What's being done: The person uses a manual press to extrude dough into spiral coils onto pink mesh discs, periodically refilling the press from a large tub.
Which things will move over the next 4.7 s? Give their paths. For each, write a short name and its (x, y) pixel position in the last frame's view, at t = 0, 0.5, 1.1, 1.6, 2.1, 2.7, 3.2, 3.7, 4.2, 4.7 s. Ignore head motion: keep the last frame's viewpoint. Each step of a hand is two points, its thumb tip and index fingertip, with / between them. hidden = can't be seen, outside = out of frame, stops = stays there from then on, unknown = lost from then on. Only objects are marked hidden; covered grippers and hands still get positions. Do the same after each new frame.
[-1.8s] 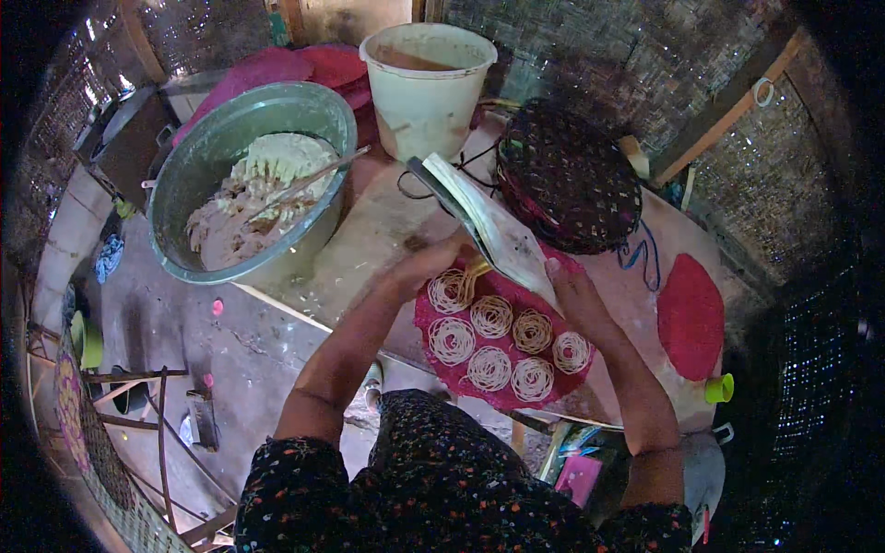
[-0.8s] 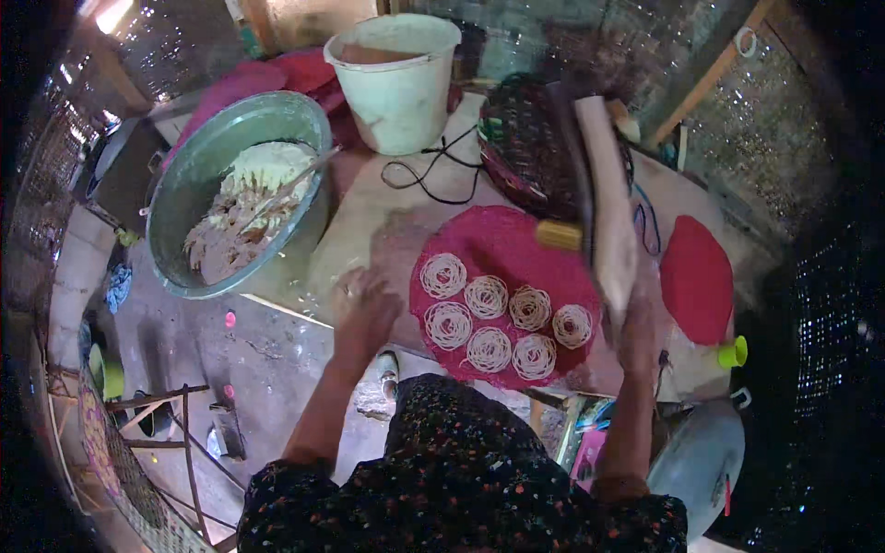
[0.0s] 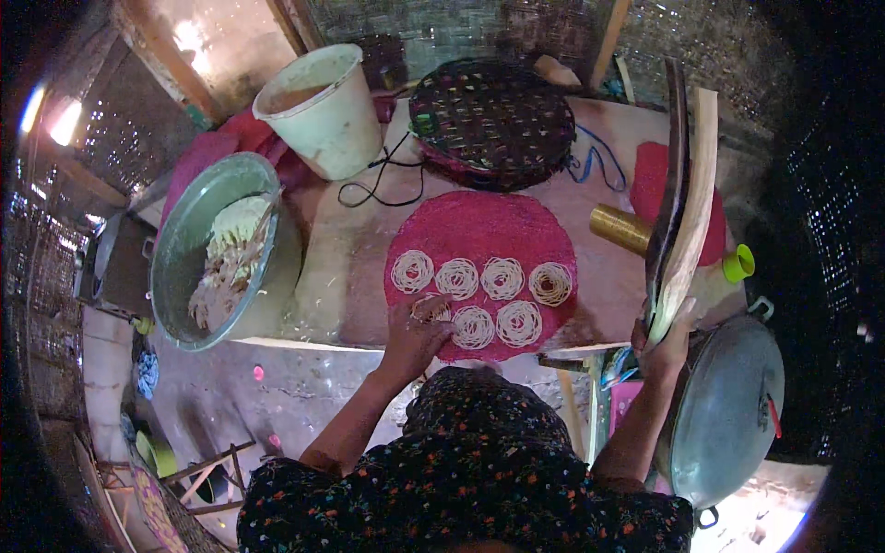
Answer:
dark-handled dough press with brass barrel: (661, 235) (659, 250) (640, 240) (462, 282) (412, 361) (145, 280) (93, 224) (58, 229) (80, 219) (104, 206)
light wooden press plunger: (693, 221) (690, 241) (669, 225) (491, 254) (351, 348) (189, 171) (125, 222) (86, 231) (102, 224) (105, 229)
pink mesh disc with dough coils: (481, 275) (486, 278) (458, 288) (395, 285) stops
wooden dough spatula: (254, 242) (254, 242) (254, 242) (254, 242) (254, 242) (254, 242) (257, 267) (226, 274) (229, 294) (225, 300)
left hand: (451, 335)/(449, 321) (472, 361)/(475, 334) (377, 310)/(371, 284) (444, 323)/(435, 274) (396, 339)/(405, 318) (150, 285)/(146, 274) (100, 221)/(104, 209) (68, 208)/(65, 207) (87, 202)/(85, 203) (111, 201)/(98, 194)
right hand: (689, 301)/(652, 307) (687, 318)/(657, 320) (674, 301)/(640, 312) (537, 346)/(545, 327) (346, 290)/(345, 268) (157, 100)/(165, 85) (249, 221)/(249, 215) (223, 282)/(211, 265) (220, 302)/(216, 294) (213, 302)/(212, 294)

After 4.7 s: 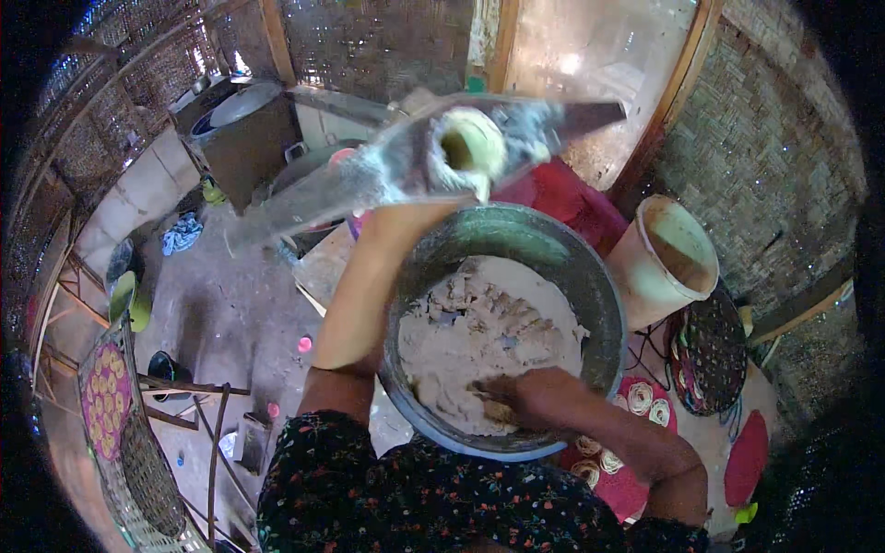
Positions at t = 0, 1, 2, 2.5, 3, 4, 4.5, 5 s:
dark-handled dough press with brass barrel: (459, 149) (583, 243) (535, 227) (513, 242) (553, 280) (526, 245) (543, 242) (508, 220)
light wooden press plunger: (430, 185) (439, 218) (381, 266) (366, 265) (415, 256) (396, 261) hidden hidden
wooden dough spatula: (491, 391) (706, 306) (699, 332) (701, 332) (675, 346) (688, 330) (669, 231) (594, 282)
left hand: (483, 163)/(469, 122) (572, 224)/(581, 185) (529, 245)/(530, 182) (522, 250)/(519, 196) (538, 237)/(543, 218) (525, 249)/(539, 208) (532, 258)/(530, 207) (533, 243)/(521, 196)
right hand: (509, 408)/(495, 385) (682, 319)/(675, 286) (707, 375)/(712, 328) (702, 375)/(708, 360) (648, 359)/(648, 329) (682, 365)/(682, 323) (635, 334)/(648, 276) (592, 324)/(592, 285)

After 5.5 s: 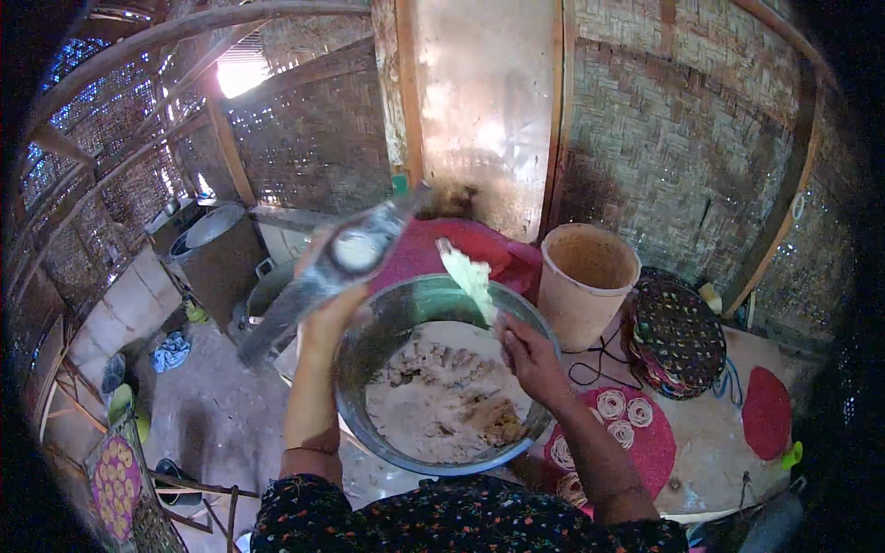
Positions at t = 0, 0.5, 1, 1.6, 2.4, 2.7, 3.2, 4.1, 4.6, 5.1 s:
dark-handled dough press with brass barrel: (355, 252) (361, 237) (551, 412) (667, 458) (639, 481) (635, 488) (641, 486) (655, 473) (669, 474) (670, 476)
light wooden press plunger: hidden (455, 377) (685, 376) (716, 428) (660, 459) (662, 470) (668, 472) (680, 458) (692, 460) (692, 463)
wooden dough spatula: (477, 290) (542, 398) stops
left hand: (360, 261)/(359, 245) (364, 240)/(376, 242) (563, 430)/(562, 393) (679, 502)/(689, 476) (596, 399)/(621, 402) (585, 405)/(610, 406) (584, 404)/(617, 410) (612, 393)/(640, 402) (616, 397)/(643, 404) (618, 400)/(643, 409)
right hand: (500, 343)/(494, 330) (481, 350)/(438, 356) (668, 415)/(677, 354) (742, 485)/(717, 454) (687, 485)/(663, 505) (691, 496)/(670, 511) (698, 500)/(677, 511) (709, 480)/(683, 503) (719, 479)/(707, 507) (718, 484)/(708, 510)

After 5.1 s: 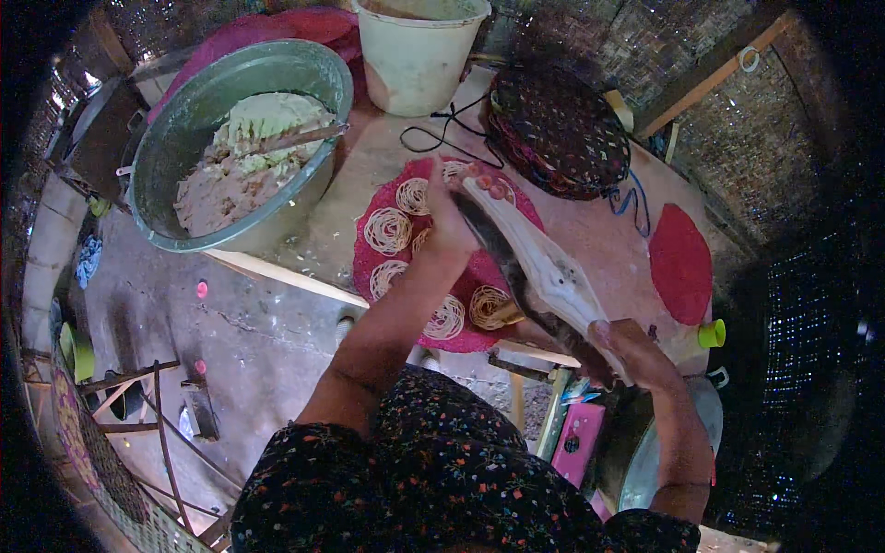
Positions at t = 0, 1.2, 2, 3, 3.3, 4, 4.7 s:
dark-handled dough press with brass barrel: (517, 283) (493, 235) (492, 231) (547, 257) (547, 245) (524, 244) (543, 220)
light wooden press plunger: (553, 270) (517, 217) (511, 211) (572, 239) (568, 227) (545, 232) (558, 197)
left hand: (432, 157)/(469, 171) (403, 121)/(430, 131) (411, 128)/(432, 139) (468, 144)/(489, 158) (473, 125)/(487, 143) (466, 133)/(480, 152) (464, 112)/(474, 126)
right hand: (599, 320)/(588, 358) (572, 242)/(563, 290) (557, 237)/(559, 276) (614, 258)/(610, 306) (609, 246)/(601, 291) (575, 275)/(572, 274) (597, 209)/(600, 249)

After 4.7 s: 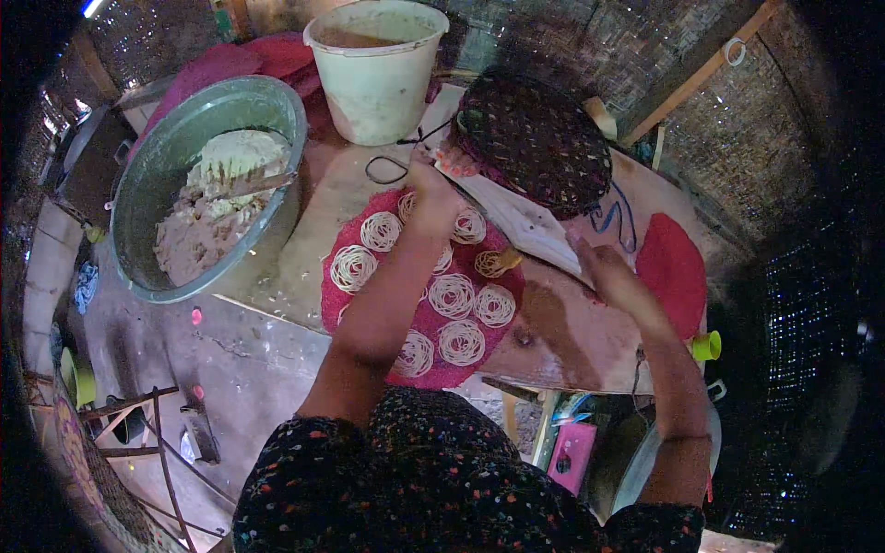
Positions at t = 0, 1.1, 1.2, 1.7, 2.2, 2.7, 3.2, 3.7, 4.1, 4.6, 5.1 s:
dark-handled dough press with brass barrel: (512, 252) (527, 244) (526, 245) (548, 229) (485, 300) (420, 368) (415, 375) (418, 382) (383, 408) (343, 436) (344, 434)
light wooden press plunger: (527, 225) (553, 223) (554, 224) (573, 214) (460, 294) (364, 381) (346, 392) (358, 398) (342, 433) (312, 462) (309, 460)
plain pink mesh disc: (672, 272) (672, 272) (672, 272) (672, 272) (672, 272) (672, 272) (672, 272) (672, 276) (538, 238) (434, 282) (426, 281)
left hand: (426, 140)/(435, 155) (522, 216)/(524, 222) (520, 232)/(520, 229) (495, 262)/(500, 235) (481, 331)/(483, 290) (384, 379)/(381, 360) (369, 381)/(362, 359) (378, 392)/(372, 370) (364, 430)/(356, 412) (326, 459)/(316, 441) (323, 454)/(313, 442)
right hand: (568, 237)/(576, 277) (602, 244)/(595, 285) (597, 243)/(593, 282) (608, 246)/(596, 275) (575, 285)/(566, 278) (507, 255)/(507, 244) (592, 251)/(605, 240) (664, 276)/(666, 275) (469, 244)/(472, 237) (344, 279)/(350, 270) (540, 264)/(541, 263)

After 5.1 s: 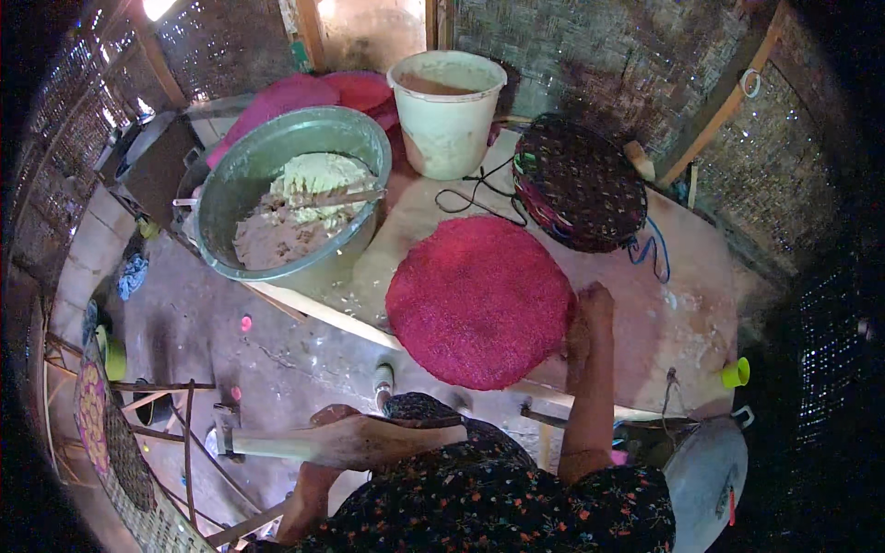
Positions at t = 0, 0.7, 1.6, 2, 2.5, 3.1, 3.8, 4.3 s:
dark-handled dough press with brass barrel: (394, 422) (412, 419) (413, 409) (416, 407) (414, 405) (416, 407) (419, 412) (460, 415)
light wooden press plunger: (355, 442) (376, 440) (383, 433) (388, 434) (385, 434) (383, 431) (385, 429) (434, 387)
left hand: (370, 438)/(363, 426) (389, 442)/(379, 423) (410, 453)/(405, 435) (413, 456)/(409, 438) (408, 455)/(404, 438) (403, 435)/(394, 417) (402, 430)/(395, 406) (435, 406)/(447, 379)
right hand: (581, 288)/(582, 289) (570, 277)/(577, 275) (565, 256)/(569, 246) (570, 246)/(577, 248) (572, 262)/(581, 261) (466, 385)/(468, 367) (458, 390)/(460, 376) (473, 337)/(479, 339)

